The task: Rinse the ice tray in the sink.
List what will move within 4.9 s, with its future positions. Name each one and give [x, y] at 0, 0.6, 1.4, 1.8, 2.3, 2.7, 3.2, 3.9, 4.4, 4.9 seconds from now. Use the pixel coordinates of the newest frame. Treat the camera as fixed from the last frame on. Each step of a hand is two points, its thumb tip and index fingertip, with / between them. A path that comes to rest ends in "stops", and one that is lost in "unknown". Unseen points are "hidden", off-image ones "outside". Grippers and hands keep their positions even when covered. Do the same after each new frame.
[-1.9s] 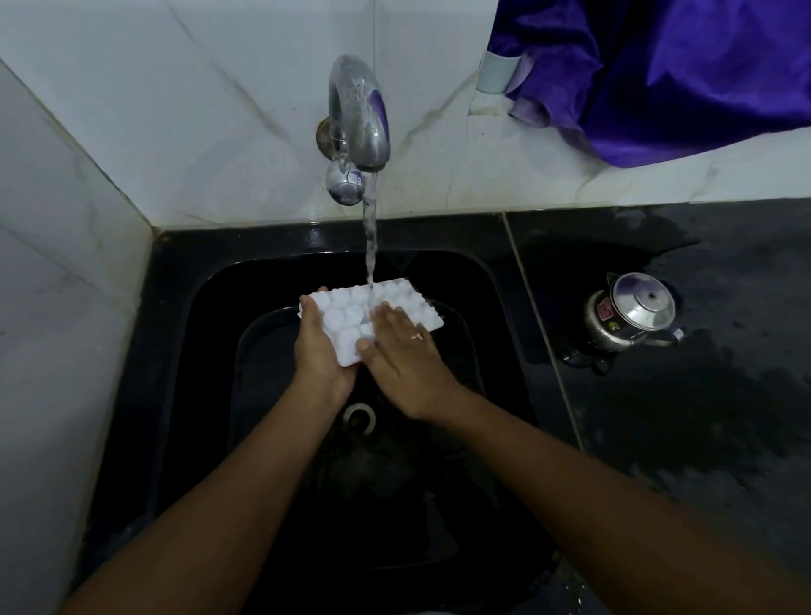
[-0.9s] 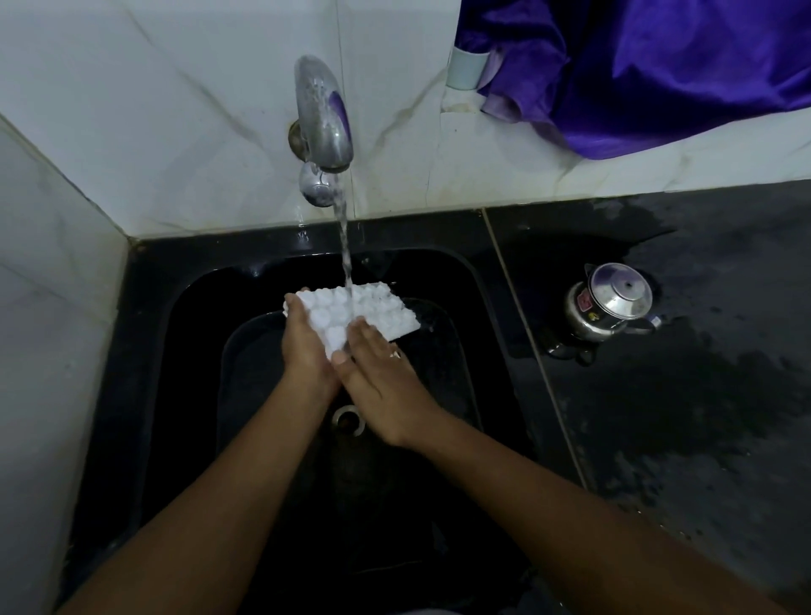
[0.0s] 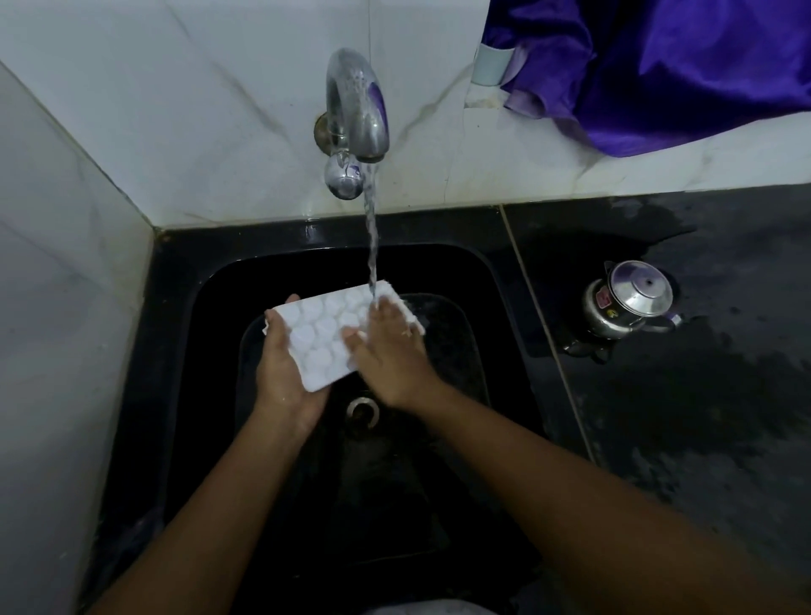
white plastic ice tray: [338, 332] [340, 346] [317, 346] [321, 354] [331, 344] [336, 351] [354, 354] [355, 356] [404, 330] [411, 322]
left hand: [279, 311]/[309, 301] [269, 315]/[314, 302] [227, 341]/[279, 345] [229, 343]/[274, 351] [222, 329]/[271, 324] [310, 319]/[301, 318] [327, 313]/[322, 303] [336, 310]/[329, 300] [360, 323]/[377, 318] [343, 301]/[356, 296]
right hand: [354, 325]/[384, 302] [364, 282]/[390, 270] [388, 274]/[399, 307] [392, 295]/[383, 306] [414, 311]/[397, 316] [397, 334]/[399, 348] [368, 299]/[362, 320] [374, 287]/[354, 317] [413, 309]/[407, 328] [420, 308]/[408, 327]

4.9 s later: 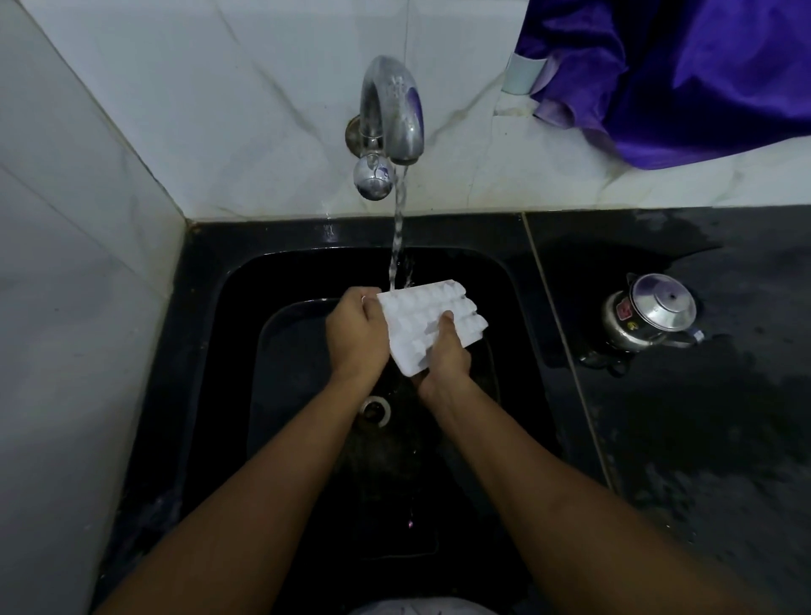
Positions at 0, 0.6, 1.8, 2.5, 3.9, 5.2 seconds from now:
white plastic ice tray: [428, 323] [409, 349] [412, 372] [366, 327] [378, 322] [345, 339]
left hand: [363, 300]/[376, 295] [371, 326]/[384, 331] [364, 284]/[381, 297] [292, 327]/[298, 302] [298, 334]/[314, 352] [289, 382]/[294, 360]
right hand: [438, 311]/[425, 329] [418, 328]/[408, 337] [420, 346]/[410, 347] [429, 309]/[421, 311] [453, 292]/[453, 313] [406, 323]/[391, 317]

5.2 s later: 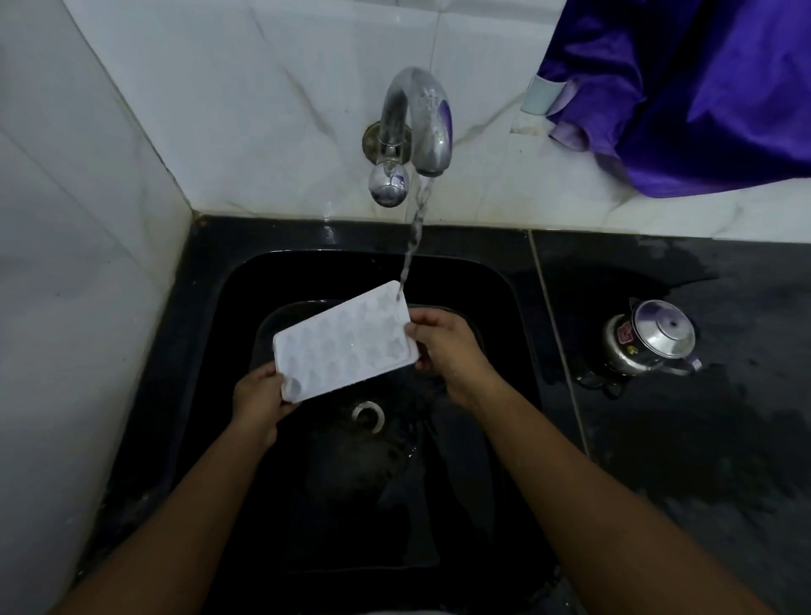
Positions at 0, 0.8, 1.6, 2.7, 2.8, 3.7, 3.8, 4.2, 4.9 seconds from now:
white plastic ice tray: [346, 342] [331, 341] [334, 345] [336, 379] [338, 384] [368, 427] [364, 373] [369, 394] [374, 400]
left hand: [286, 382]/[292, 360] [254, 334]/[258, 317] [251, 337]/[259, 316] [213, 357]/[233, 340] [220, 374]/[231, 349] [273, 393]/[283, 380] [250, 376]/[221, 324] [290, 390]/[268, 360] [297, 420]/[283, 393]
right hand: [410, 330]/[395, 324] [400, 235]/[398, 255] [404, 304]/[409, 325] [429, 344]/[412, 363] [425, 354]/[410, 373] [442, 380]/[444, 386] [467, 350]/[472, 336] [449, 374]/[449, 368] [449, 409]/[458, 387]

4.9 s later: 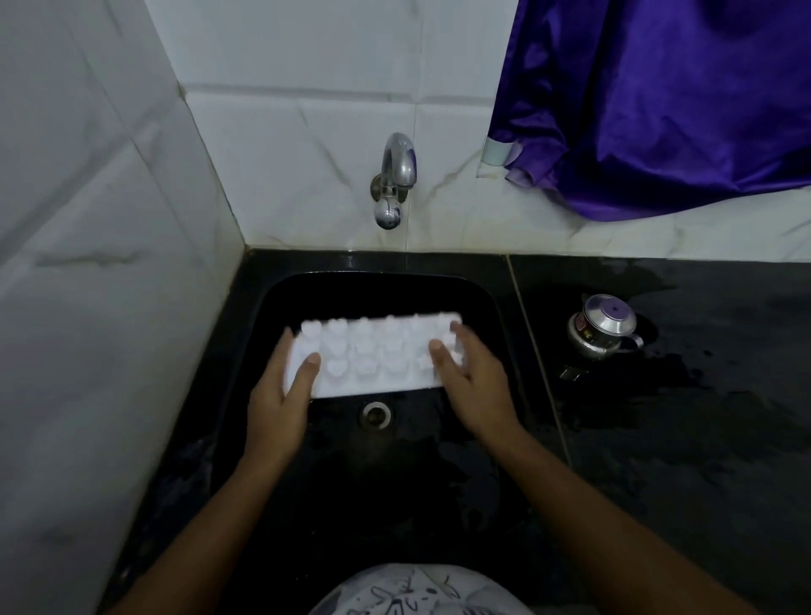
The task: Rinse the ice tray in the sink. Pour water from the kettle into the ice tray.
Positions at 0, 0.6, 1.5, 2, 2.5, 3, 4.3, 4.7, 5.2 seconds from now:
white plastic ice tray: [374, 355] [379, 387] [466, 383] [629, 410] [679, 423] [687, 422] stops
small steel kettle with lid: [603, 327] [603, 327] [603, 327] [603, 327] [603, 327] [603, 327] [804, 370] outside outside
left hand: [317, 365]/[308, 354] [326, 362]/[325, 365] [385, 359]/[406, 389] [575, 440]/[564, 411] [666, 451]/[597, 418] [668, 456]/[597, 414] [664, 457]/[598, 412] [666, 458]/[602, 417] [666, 458]/[605, 415]
right hand: [429, 360]/[440, 354] [427, 355]/[432, 366] [534, 365]/[543, 387] [691, 395]/[710, 408] [730, 407]/[733, 407] [677, 350]/[668, 345] outside outside outside

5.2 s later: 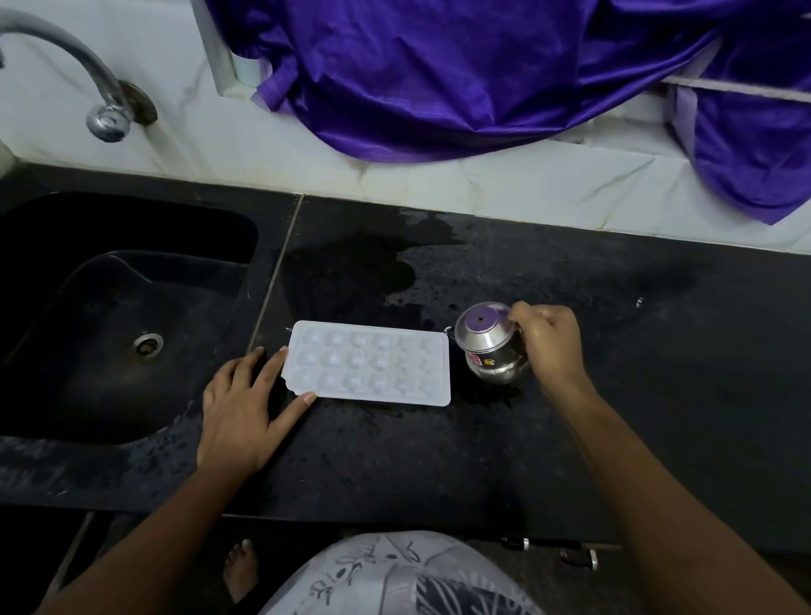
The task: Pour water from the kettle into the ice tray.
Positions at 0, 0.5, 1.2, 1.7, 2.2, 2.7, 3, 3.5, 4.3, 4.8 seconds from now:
small steel kettle with lid: [490, 341] [500, 336] [476, 329] [474, 328] [472, 302] [442, 323] [443, 319] [452, 304] [413, 316] [427, 297]
right hand: [511, 312]/[524, 342] [522, 310]/[531, 331] [493, 294]/[507, 319] [487, 290]/[499, 317] [505, 279]/[515, 297] [449, 283]/[470, 312] [449, 279]/[466, 310] [482, 279]/[490, 294] [411, 276]/[430, 306] [453, 272]/[464, 289]

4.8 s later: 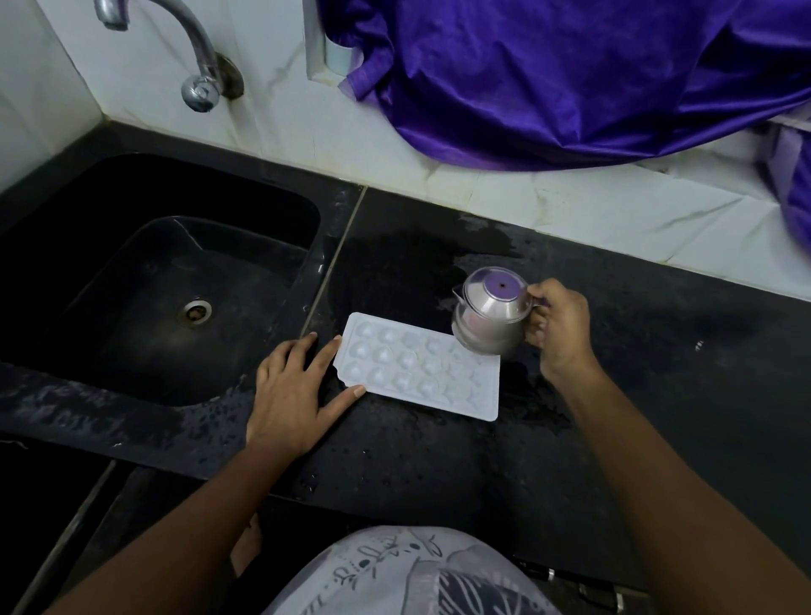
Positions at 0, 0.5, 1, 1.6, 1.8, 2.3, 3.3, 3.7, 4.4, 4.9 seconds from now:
small steel kettle with lid: [492, 309] [451, 319] [455, 316] [438, 290] [423, 307] [425, 300] [414, 324] [414, 322] [444, 291] [438, 338]
right hand: [527, 289]/[540, 309] [464, 281]/[482, 310] [477, 281]/[487, 307] [462, 258]/[467, 282] [430, 270]/[447, 300] [440, 263]/[450, 294] [421, 288]/[444, 316] [419, 288]/[444, 315] [479, 265]/[485, 287] [442, 301]/[464, 329]

